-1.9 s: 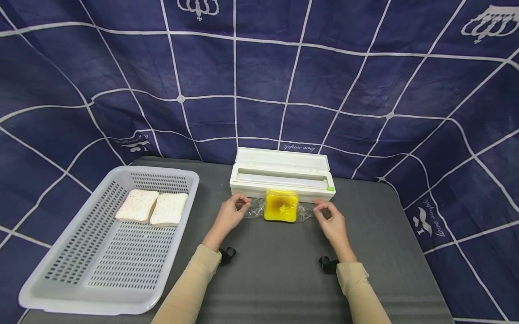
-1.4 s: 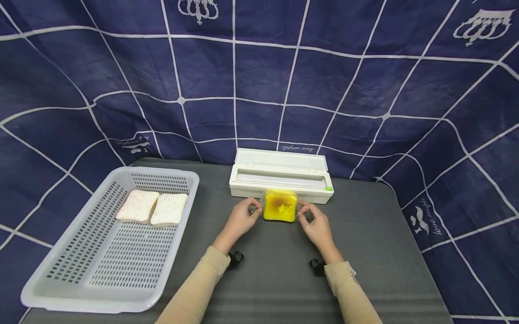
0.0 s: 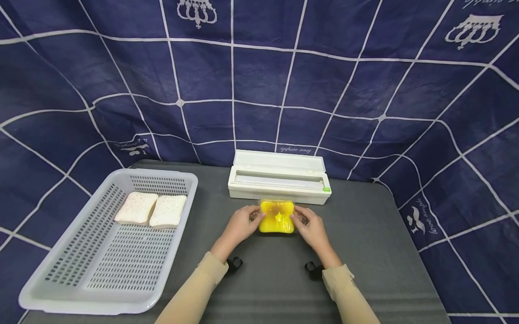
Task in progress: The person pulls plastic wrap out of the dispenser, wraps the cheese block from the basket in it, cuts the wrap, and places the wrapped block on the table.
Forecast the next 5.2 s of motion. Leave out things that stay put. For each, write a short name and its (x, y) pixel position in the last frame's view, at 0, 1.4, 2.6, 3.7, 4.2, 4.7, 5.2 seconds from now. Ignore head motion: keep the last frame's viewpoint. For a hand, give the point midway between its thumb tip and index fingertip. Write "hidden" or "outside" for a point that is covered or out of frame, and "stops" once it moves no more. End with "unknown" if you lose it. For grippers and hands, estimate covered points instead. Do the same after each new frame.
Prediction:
yellow cheese block in plastic wrap: (277, 217) (273, 241) stops
left hand: (260, 214) (246, 235) (238, 232) (267, 235) (270, 255) (276, 264) (268, 239)
right hand: (289, 213) (291, 237) (279, 243) stops

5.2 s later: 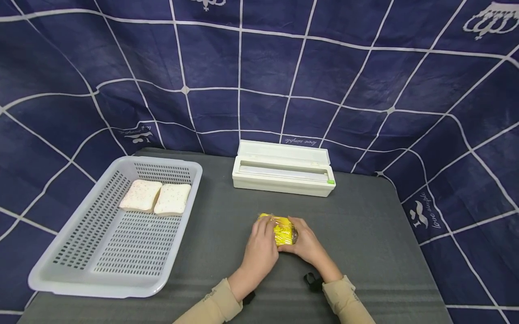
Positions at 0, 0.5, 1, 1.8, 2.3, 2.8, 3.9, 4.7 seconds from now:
right hand: (280, 235) (280, 235) (280, 235) (280, 235) (289, 239) (300, 232) (274, 245) (287, 232)

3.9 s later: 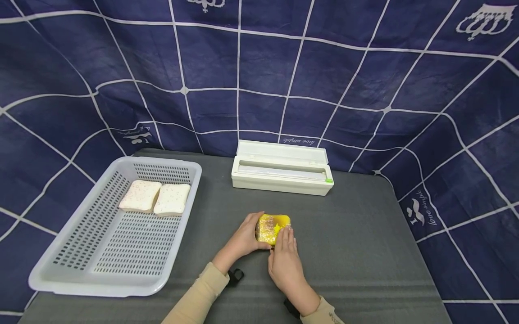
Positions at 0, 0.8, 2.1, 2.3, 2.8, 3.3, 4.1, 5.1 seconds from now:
yellow cheese block in plastic wrap: (273, 230) (271, 229) (278, 222) (282, 220) (281, 229) (281, 234) (281, 234) (341, 216)
left hand: (265, 231) (261, 227) (260, 213) (261, 215) (264, 237) (265, 247) (255, 232) (236, 224)
right hand: (274, 244) (286, 230) (294, 215) (297, 215) (295, 236) (293, 242) (285, 237) (350, 219)

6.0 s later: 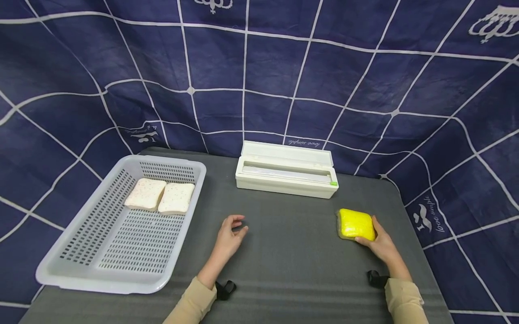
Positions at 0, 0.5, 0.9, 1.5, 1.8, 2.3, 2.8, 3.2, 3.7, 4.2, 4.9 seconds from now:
clear plastic wrap sheet: hidden hidden hidden hidden (287, 179) (288, 179) (288, 176) (289, 172) (293, 164) (294, 157) (297, 149)
left hand: (241, 225) (242, 221) (241, 201) (250, 176) (249, 172) (252, 171) (251, 168) (251, 160) (252, 146) (251, 134) (248, 117)
right hand: (366, 230) (367, 230) (356, 212) (322, 186) (321, 186) (320, 185) (322, 179) (326, 171) (334, 157) (343, 144) (358, 127)

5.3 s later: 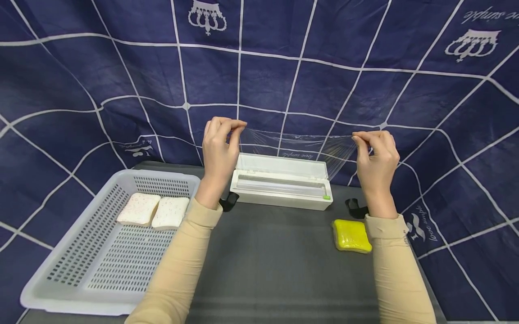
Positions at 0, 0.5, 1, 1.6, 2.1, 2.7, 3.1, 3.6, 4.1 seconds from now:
clear plastic wrap sheet: (292, 157) (289, 167) (286, 195) (279, 221) (275, 233) (277, 245) (277, 245) (277, 243) (278, 241)
left hand: (240, 123) (233, 137) (227, 184) (214, 239) (211, 255) (224, 288) stops
right hand: (357, 132) (358, 152) (351, 221) (333, 267) (326, 279) (328, 296) (323, 298) stops

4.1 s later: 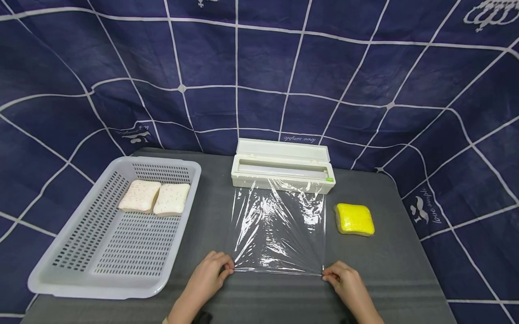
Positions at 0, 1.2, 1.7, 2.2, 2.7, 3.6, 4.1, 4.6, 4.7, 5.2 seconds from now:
white speckled cheese block: (171, 199) (171, 199) (171, 199) (171, 199) (171, 199) (173, 199) (173, 198) (169, 200) (162, 198) (159, 163)
left hand: (228, 276) (230, 272) (229, 274) (221, 266) (162, 216) (160, 198) (162, 208) (152, 204) (144, 201) (141, 171)

